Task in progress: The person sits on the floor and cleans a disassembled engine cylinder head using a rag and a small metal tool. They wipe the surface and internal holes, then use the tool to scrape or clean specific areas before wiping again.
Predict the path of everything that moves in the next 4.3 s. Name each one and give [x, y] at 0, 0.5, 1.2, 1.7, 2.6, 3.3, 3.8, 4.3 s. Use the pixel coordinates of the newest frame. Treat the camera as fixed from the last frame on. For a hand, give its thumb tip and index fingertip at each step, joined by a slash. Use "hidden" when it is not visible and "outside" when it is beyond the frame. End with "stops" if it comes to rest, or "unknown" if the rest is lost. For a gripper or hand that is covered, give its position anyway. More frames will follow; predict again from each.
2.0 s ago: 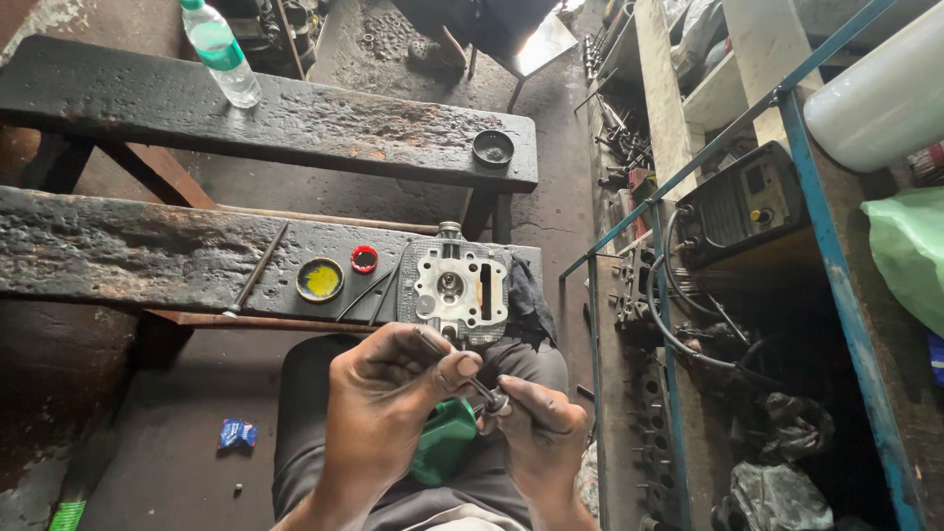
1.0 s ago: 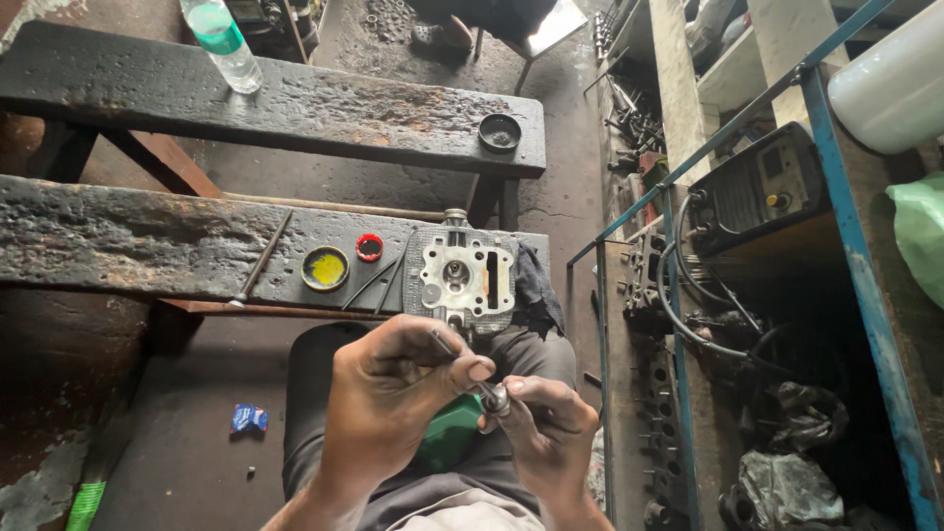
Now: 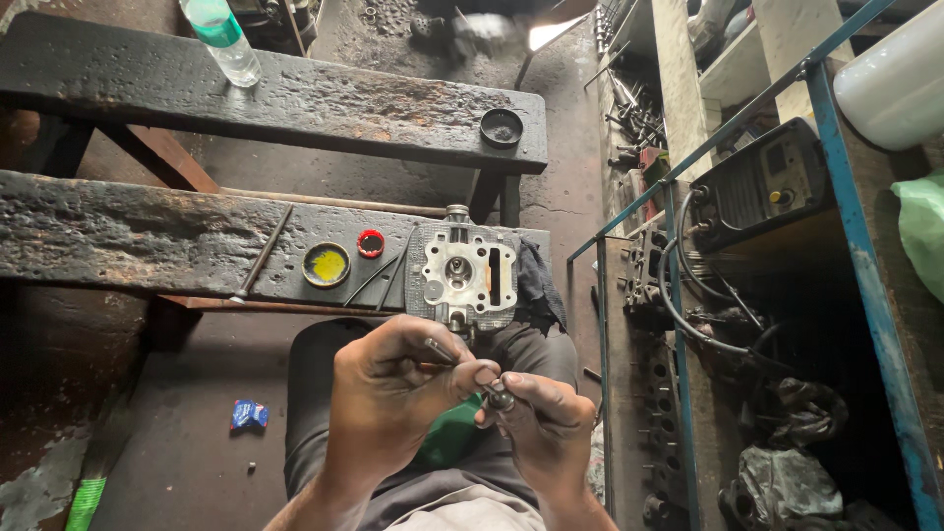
metal engine valve: [475, 376] [472, 373] [475, 378] [477, 379] [470, 378] [473, 378] [472, 380] [495, 355]
left hand: [479, 370]/[465, 353] [464, 367]/[469, 364] [470, 370]/[473, 362] [480, 376]/[474, 359] [468, 376]/[469, 367] [473, 380]/[465, 360] [477, 381]/[469, 364] [471, 411]/[477, 386]
right hand: [501, 406]/[506, 379] [502, 395]/[498, 372] [505, 401]/[516, 387] [508, 402]/[512, 379] [499, 402]/[498, 380] [503, 405]/[511, 380] [501, 398]/[512, 377] [555, 285]/[571, 256]

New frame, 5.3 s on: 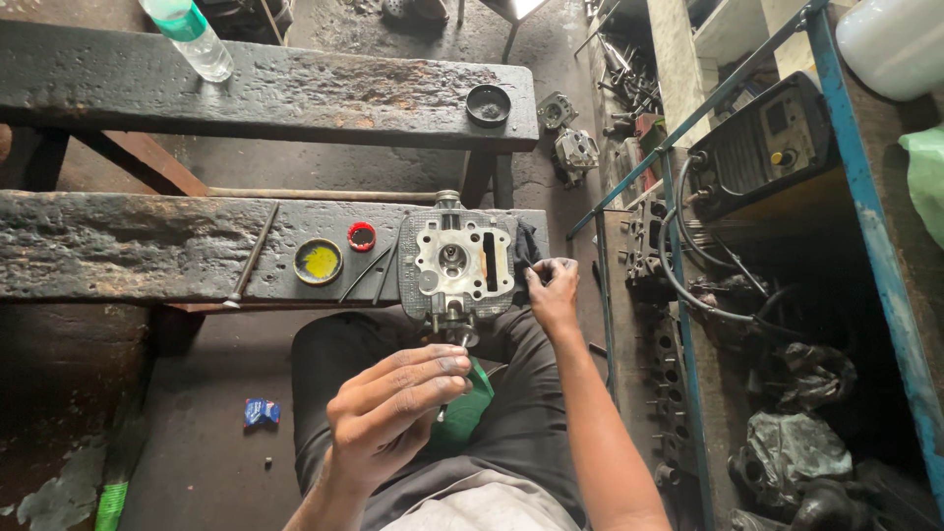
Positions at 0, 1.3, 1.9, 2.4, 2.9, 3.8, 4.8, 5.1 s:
metal engine valve: [459, 351] [465, 250] [454, 254] [452, 267] [449, 273] hidden hidden hidden
short black rubber hose: [389, 264] [389, 264] [389, 264] [378, 273] [379, 333] hidden hidden hidden
left hand: [440, 390]/[458, 373] [403, 328]/[406, 331] [380, 323]/[379, 322] [385, 304]/[372, 296] [399, 331]/[381, 322] [465, 321]/[456, 278] [457, 292]/[460, 278] [455, 282]/[458, 278]
right hand: [527, 271]/[536, 272] [470, 252]/[479, 236] [476, 271]/[459, 246] [475, 290]/[454, 272] [445, 328]/[431, 308] [455, 325]/[453, 317] [451, 323]/[447, 310] [456, 313]/[446, 305]

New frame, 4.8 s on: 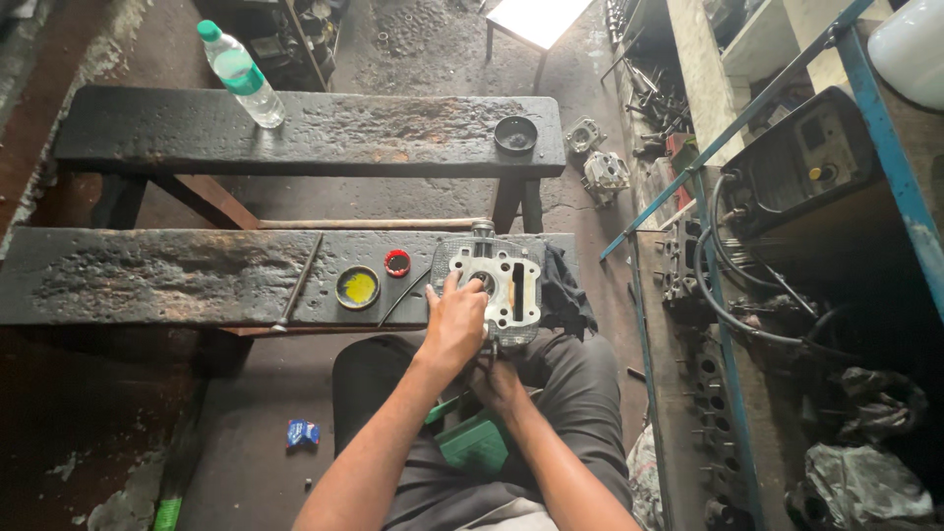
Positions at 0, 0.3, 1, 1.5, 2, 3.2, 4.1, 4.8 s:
left hand: [478, 323]/[480, 309] [476, 313]/[479, 309] [473, 321]/[488, 276] [478, 334]/[483, 266] stops
right hand: [475, 352]/[471, 338] [479, 342]/[470, 333] [483, 359]/[479, 342] [476, 358]/[474, 344] [468, 366]/[472, 351] [467, 362]/[468, 350] [475, 361]/[471, 347] [480, 374]/[484, 359]

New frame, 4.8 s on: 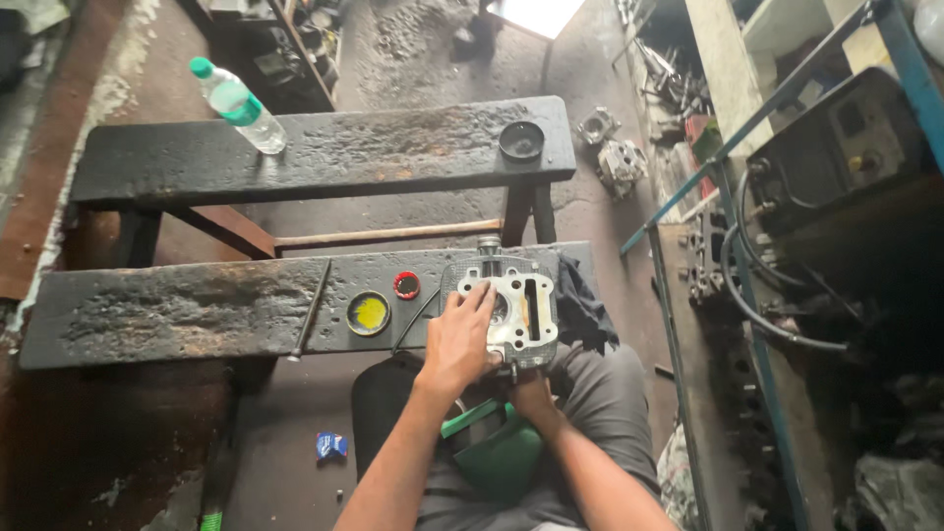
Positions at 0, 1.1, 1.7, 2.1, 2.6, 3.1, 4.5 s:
metal engine valve: hidden [465, 331] [465, 331] [471, 319] [527, 297] hidden hidden
left hand: [494, 363]/[491, 288] [429, 351]/[411, 365] [461, 370]/[470, 356] [462, 375]/[468, 353] [465, 400]/[460, 377] [375, 398]/[329, 398] [390, 380]/[374, 374]
right hand: [498, 385]/[502, 369] [487, 403]/[483, 380] [492, 329]/[489, 311] [466, 322]/[476, 312] [546, 312]/[541, 298] [539, 389]/[547, 390] [517, 399]/[530, 396]

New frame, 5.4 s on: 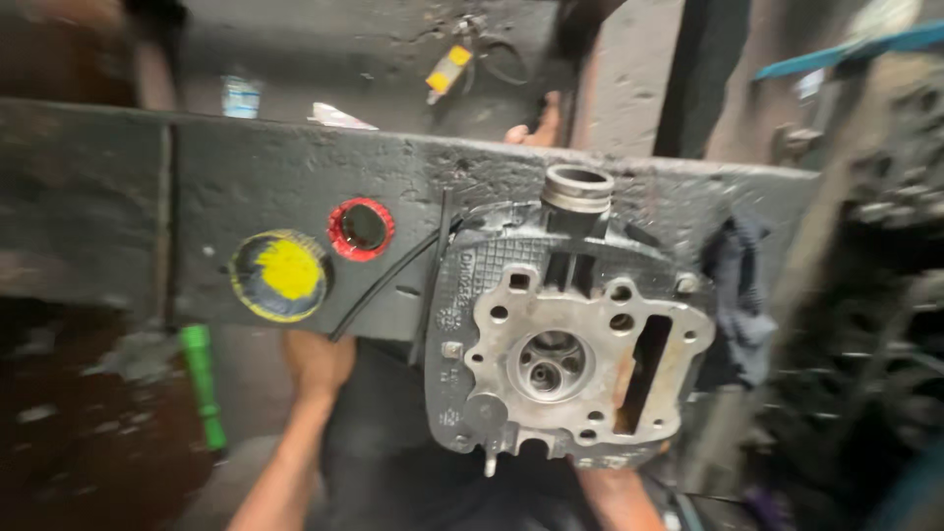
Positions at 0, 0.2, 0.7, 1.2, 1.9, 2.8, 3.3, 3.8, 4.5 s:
metal engine valve: hidden hidden hidden hidden [435, 465] [290, 438] [274, 445] outside hidden
left hand: [346, 316]/[335, 295] [315, 312]/[305, 293] [338, 328]/[320, 304] [357, 333]/[329, 303] [425, 485]/[430, 461] [312, 436]/[318, 411] [294, 445]/[303, 415] outside unknown
right hand: [559, 371]/[580, 375] [547, 397]/[571, 400] [522, 406]/[558, 423] [539, 417]/[557, 427] [481, 446]/[467, 429] [278, 364]/[250, 290] [173, 443]/[127, 384] outside unknown

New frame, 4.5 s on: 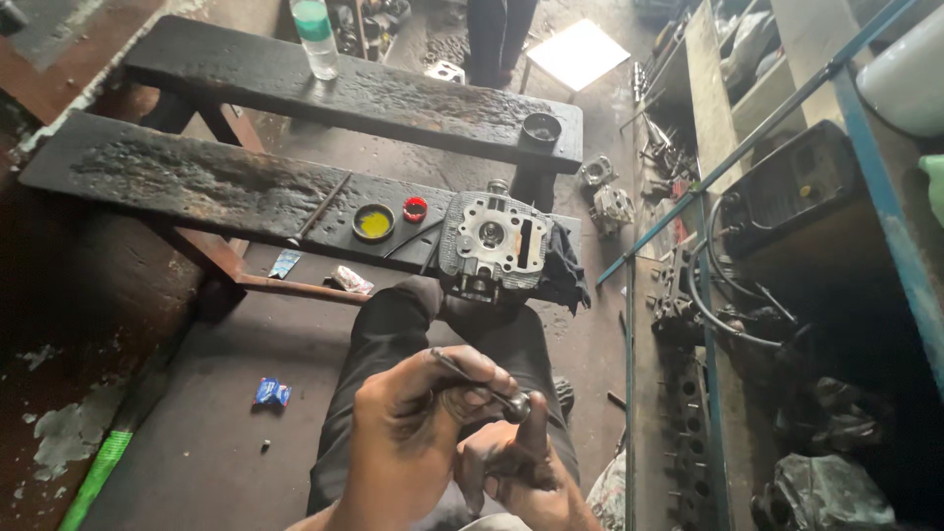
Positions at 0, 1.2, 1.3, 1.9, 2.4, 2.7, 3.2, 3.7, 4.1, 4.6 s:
metal engine valve: [484, 385] [503, 373] [500, 374] [500, 374] [498, 357] [499, 369] [490, 360] stops
left hand: [481, 385]/[491, 379] [503, 364]/[513, 357] [494, 364]/[510, 355] [497, 362]/[510, 356] [495, 358]/[502, 352] [498, 361]/[500, 348] [493, 357]/[493, 347] [493, 352]/[492, 344] stops
right hand: [493, 485]/[546, 397] [523, 435]/[543, 385] [520, 438]/[531, 393] [520, 434]/[549, 377] [516, 418]/[515, 372] [513, 400]/[537, 357] [508, 402]/[535, 362] [508, 393]/[534, 345] [504, 393]/[532, 353] [505, 383]/[535, 347]

